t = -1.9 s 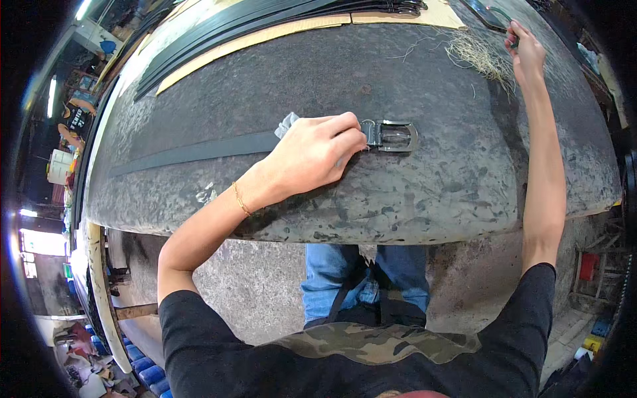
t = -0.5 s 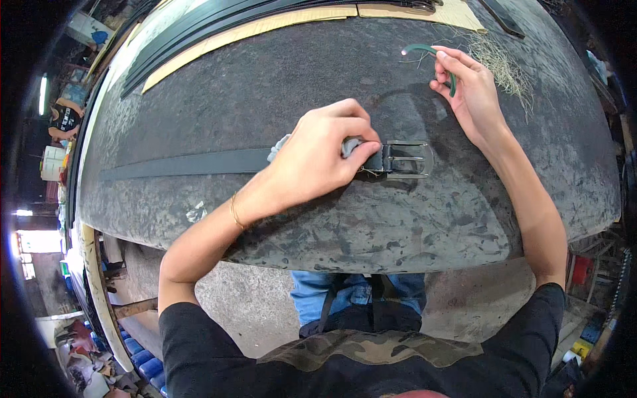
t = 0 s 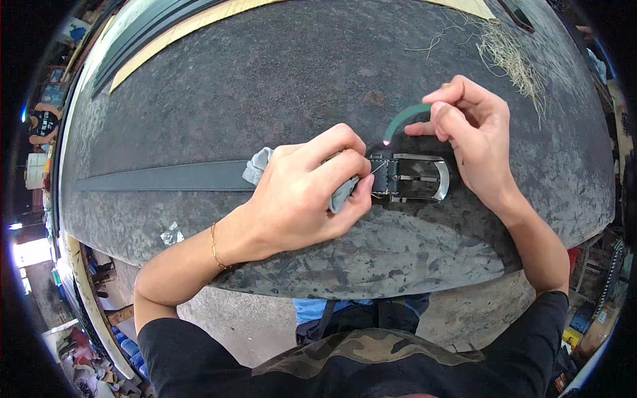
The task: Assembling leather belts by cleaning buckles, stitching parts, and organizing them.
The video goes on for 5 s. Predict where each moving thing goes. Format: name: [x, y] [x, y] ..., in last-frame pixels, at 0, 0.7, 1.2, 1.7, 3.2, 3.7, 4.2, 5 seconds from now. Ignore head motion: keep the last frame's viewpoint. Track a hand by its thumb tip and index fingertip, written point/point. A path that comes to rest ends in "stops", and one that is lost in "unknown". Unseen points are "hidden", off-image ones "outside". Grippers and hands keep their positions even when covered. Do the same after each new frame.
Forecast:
black leather belt with metal buckle: [229, 175] [229, 175] [229, 175] [229, 175] [185, 185] [202, 188] [221, 178] [212, 183]
gray cloth rag: [341, 192] [336, 194] [338, 193] [326, 206] [316, 183] [234, 152] [271, 153] [263, 151]
curved green incense coil piece: [418, 108] [416, 125] [415, 125] [448, 77] [492, 66] [528, 70] [526, 68] [527, 62]
left hand: [360, 179]/[359, 175] [356, 179]/[354, 177] [356, 180]/[354, 179] [348, 204]/[348, 198] [328, 206]/[325, 195] [362, 198]/[348, 166] [357, 194]/[362, 184] [363, 181]/[366, 171]
right hand: [433, 103]/[424, 107] [427, 119]/[428, 126] [427, 120]/[428, 128] [453, 76]/[439, 75] [506, 71]/[488, 58] [537, 73]/[522, 59] [537, 71]/[524, 62] [532, 65]/[524, 59]

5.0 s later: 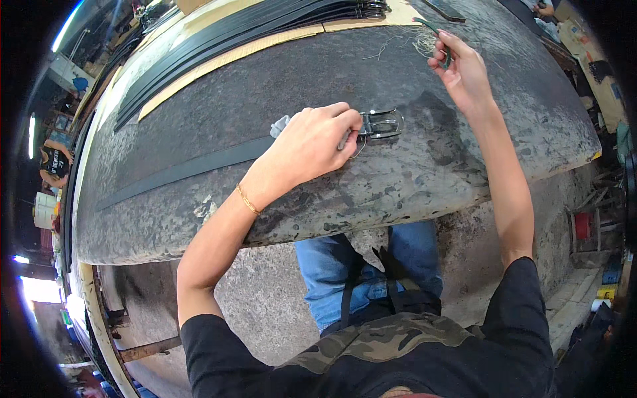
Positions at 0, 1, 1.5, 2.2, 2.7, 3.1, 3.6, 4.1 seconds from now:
black leather belt with metal buckle: [245, 151] [242, 152] [253, 149] [250, 150] [262, 143] [264, 142] [256, 145] [245, 149]
gray cloth rag: [281, 126] [277, 125] [288, 120] [283, 120] [291, 121] [292, 121] [290, 124] [334, 132]
curved green incense coil piece: [439, 35] [442, 33] [452, 50] [457, 50] [458, 52] [457, 52] [460, 55] [462, 53]
right hand: [443, 35]/[437, 35] [447, 33]/[439, 35] [449, 31]/[448, 37] [455, 30]/[454, 37] [457, 27]/[456, 34] [455, 28]/[454, 35] [459, 27]/[458, 35] [461, 27]/[459, 33]

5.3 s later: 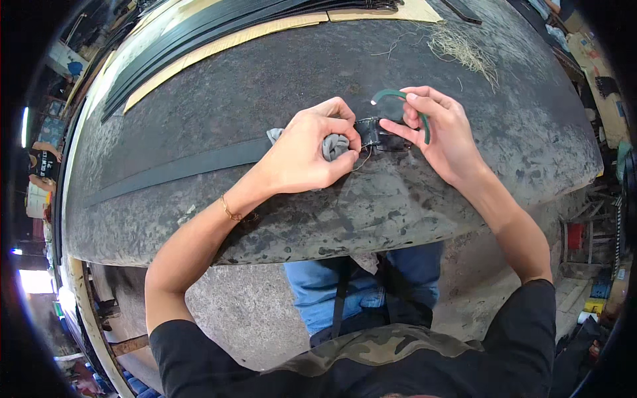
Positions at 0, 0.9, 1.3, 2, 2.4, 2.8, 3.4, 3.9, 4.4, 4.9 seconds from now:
black leather belt with metal buckle: [243, 152] [261, 141] stops
gray cloth rag: [334, 146] [341, 151] [341, 151] [339, 150] [325, 140] [255, 103] [253, 127] [314, 164] [318, 168] [318, 169]
curved green incense coil piece: [408, 97] [399, 120] [398, 122] [397, 120] [407, 110] [412, 102] [399, 99] [377, 120] stops
left hand: [349, 156]/[349, 149] [348, 150]/[346, 139] [346, 151]/[344, 140] [345, 151]/[343, 141] [343, 124]/[341, 125] [262, 54]/[263, 59] [329, 155]/[328, 147] [322, 162]/[323, 156] stops
right hand: [409, 97]/[398, 96] [406, 120]/[407, 123] [405, 121]/[407, 124] [405, 117]/[405, 122] [414, 106]/[409, 110] [419, 101]/[411, 104] [407, 97]/[399, 94] [385, 120]/[385, 121] stops

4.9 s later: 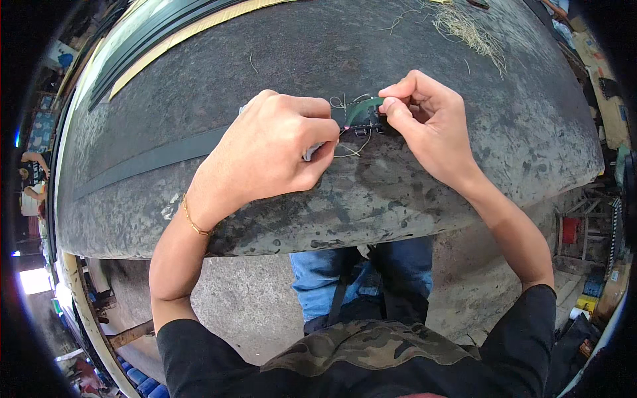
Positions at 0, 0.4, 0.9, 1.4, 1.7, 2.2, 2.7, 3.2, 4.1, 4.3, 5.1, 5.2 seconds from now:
gray cloth rag: [311, 152] [269, 63] [372, 104] [356, 95] [354, 95] [376, 125] [449, 143] [563, 240] [301, 91] [297, 96] [301, 111] [305, 118]
curved green incense coil piece: [376, 101] [414, 68] [572, 113] [548, 178] [552, 184] [558, 188] [568, 197] [594, 260] outside [396, 31] [403, 31] [395, 41]
left hand: [318, 145]/[318, 140] [289, 76]/[279, 46] [324, 165]/[386, 140] [356, 148]/[378, 103] [357, 156]/[379, 110] [342, 184]/[383, 164] [428, 197]/[457, 175] [562, 234]/[565, 239] [320, 97]/[327, 92] [315, 94]/[315, 92] [320, 104]/[324, 96] [321, 107]/[320, 100]
right hand: [384, 101]/[383, 101] [417, 69]/[407, 66] [569, 129]/[569, 116] [552, 194]/[555, 189] [558, 195]/[562, 188] [564, 192]/[567, 192] [571, 192]/[572, 201] [589, 265]/[592, 262] outside [400, 36]/[393, 34] [409, 36]/[401, 36] [403, 46]/[394, 45]

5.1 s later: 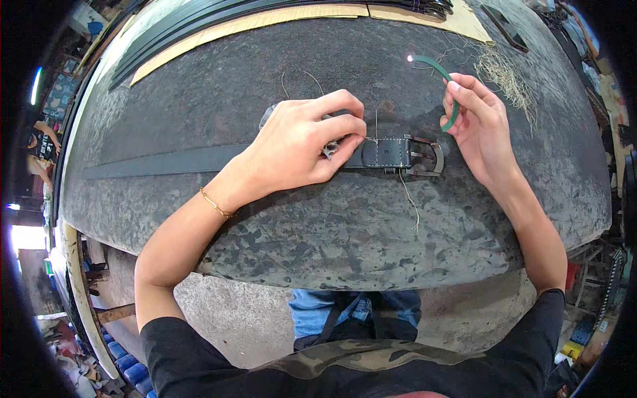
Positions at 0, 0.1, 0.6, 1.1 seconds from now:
curved green incense coil piece: [447, 78] [438, 90] [419, 126] [414, 129]
right hand: [452, 85]/[444, 82] [446, 98]/[436, 93] [425, 132]/[434, 131] [421, 136]/[428, 134]

